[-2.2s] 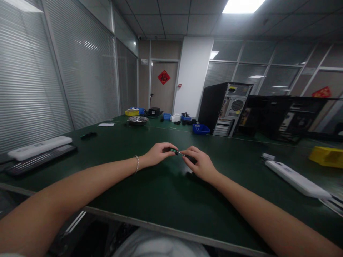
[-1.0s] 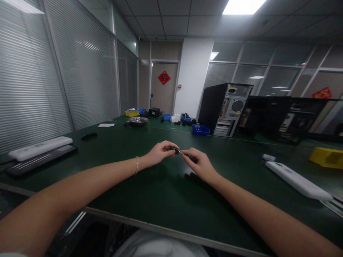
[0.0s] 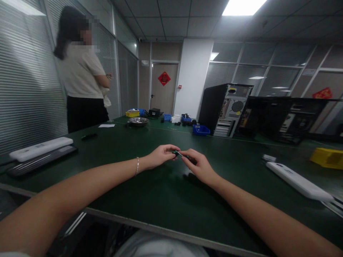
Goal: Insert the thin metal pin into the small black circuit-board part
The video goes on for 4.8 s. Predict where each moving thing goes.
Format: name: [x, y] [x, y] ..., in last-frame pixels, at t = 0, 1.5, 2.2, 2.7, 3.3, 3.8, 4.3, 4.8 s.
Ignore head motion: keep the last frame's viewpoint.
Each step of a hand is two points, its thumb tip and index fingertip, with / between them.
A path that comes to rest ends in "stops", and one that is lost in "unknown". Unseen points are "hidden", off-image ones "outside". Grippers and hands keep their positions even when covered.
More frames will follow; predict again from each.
small screwdriver with black-green handle: [188, 158] [189, 157] [189, 157] [189, 157] [188, 164] [187, 165] [189, 158] [188, 160]
small black circuit-board part: [175, 153] [177, 154] [174, 172] [176, 173] [176, 169] [171, 159] [177, 157] [177, 158]
left hand: [178, 156]/[182, 151] [177, 154]/[181, 151] [180, 173]/[184, 177] [181, 168]/[179, 164] [174, 178]/[181, 169] [170, 166]/[177, 159] [179, 167]/[184, 156] [181, 168]/[186, 157]
right hand: [183, 159]/[178, 154] [184, 157]/[180, 155] [185, 157]/[181, 154] [184, 158]/[181, 155] [184, 175]/[180, 168] [182, 176]/[178, 171] [181, 161]/[179, 156] [181, 163]/[179, 157]

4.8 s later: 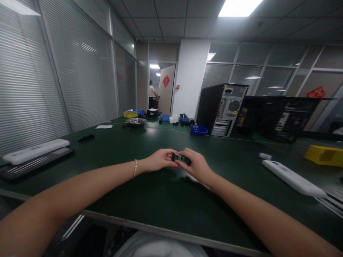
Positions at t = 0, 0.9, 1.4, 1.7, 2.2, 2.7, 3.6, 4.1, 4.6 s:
small black circuit-board part: [174, 158] [144, 135] [150, 138] [172, 153] [172, 152] [171, 152] [171, 153] [170, 152] [168, 152]
left hand: [178, 168]/[183, 156] [146, 134]/[148, 134] [151, 137]/[153, 135] [172, 152]/[177, 154] [174, 156]/[177, 154] [174, 156]/[178, 153] [174, 155]/[178, 153] [173, 155]/[177, 153] [170, 155]/[172, 148]

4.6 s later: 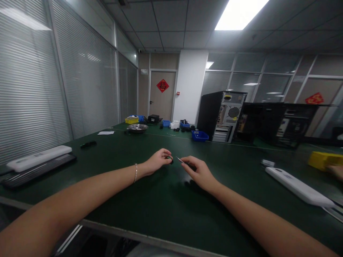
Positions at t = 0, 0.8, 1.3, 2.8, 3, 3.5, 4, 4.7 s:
small screwdriver with black-green handle: [188, 164] [188, 165] [188, 165] [190, 165] [190, 166] [186, 172] [185, 170] [184, 165]
small black circuit-board part: [170, 159] [173, 160] [173, 158] [174, 178] [175, 180] [171, 173] [170, 169] [174, 165]
left hand: [173, 162]/[174, 156] [172, 162]/[180, 156] [176, 162]/[178, 158] [180, 182]/[187, 184] [180, 172]/[182, 175] [172, 181]/[176, 172] [170, 179]/[176, 168] [177, 176]/[176, 163]
right hand: [184, 165]/[180, 163] [184, 165]/[178, 159] [183, 166]/[178, 160] [184, 165]/[180, 160] [185, 167]/[179, 161] [181, 180]/[178, 175] [179, 175]/[178, 171] [177, 168]/[176, 165]

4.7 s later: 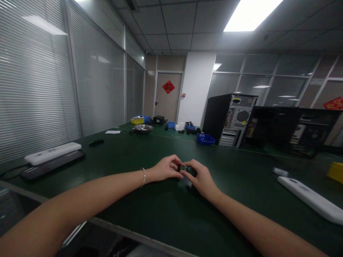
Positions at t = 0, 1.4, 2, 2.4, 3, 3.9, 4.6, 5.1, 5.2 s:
small black circuit-board part: [180, 168] [155, 146] [160, 150] [179, 162] [179, 164] [180, 165] [179, 164] [175, 161] [175, 161]
left hand: [183, 180]/[182, 167] [157, 146]/[158, 144] [162, 150]/[165, 147] [181, 161]/[184, 161] [182, 167]/[185, 163] [183, 169]/[186, 165] [184, 170]/[184, 165] [180, 167]/[179, 159] [180, 168]/[182, 158]
right hand: [183, 172]/[182, 169] [186, 172]/[184, 162] [187, 174]/[184, 169] [189, 172]/[184, 165] [190, 172]/[185, 166] [189, 172]/[184, 166] stops

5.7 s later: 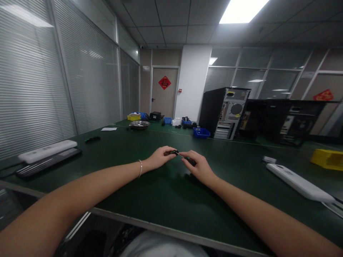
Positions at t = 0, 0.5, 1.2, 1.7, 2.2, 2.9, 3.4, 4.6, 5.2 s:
small screwdriver with black-green handle: [188, 159] [188, 160] [189, 160] [189, 158] [190, 158] [186, 168] [192, 159] [186, 162] [186, 162]
small black circuit-board part: [173, 152] [174, 153] [176, 156] [176, 161] [176, 175] [169, 166] [175, 159] [175, 156] [166, 150]
left hand: [176, 156]/[179, 152] [176, 157]/[180, 153] [176, 157]/[180, 156] [178, 162]/[179, 160] [181, 172]/[187, 173] [171, 173]/[177, 165] [176, 167]/[182, 157] [182, 162]/[183, 157] [170, 152]/[171, 150]
right hand: [184, 160]/[179, 155] [185, 160]/[179, 155] [184, 161]/[178, 156] [185, 159]/[181, 155] [185, 159]/[180, 155] [182, 179]/[181, 172] [184, 163]/[185, 160] [181, 165]/[180, 162] [180, 164]/[180, 163]

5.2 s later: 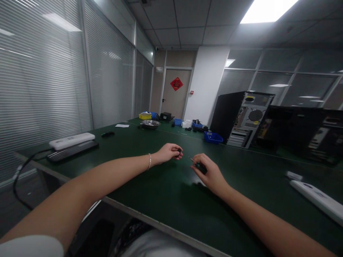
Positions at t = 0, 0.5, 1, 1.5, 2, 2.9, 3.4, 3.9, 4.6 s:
small black circuit-board part: [178, 152] [181, 155] [180, 154] [185, 156] [192, 171] [186, 154] [183, 156] [186, 156] [186, 159]
left hand: [182, 154]/[184, 152] [183, 158]/[186, 155] [182, 157]/[184, 155] [186, 153]/[189, 155] [189, 165]/[192, 160] [188, 157]/[189, 152] [186, 154]/[185, 152] [188, 160]/[189, 154] [189, 163]/[192, 159]
right hand: [194, 168]/[194, 167] [193, 167]/[192, 167] [194, 168]/[193, 167] [197, 167]/[193, 161] stops

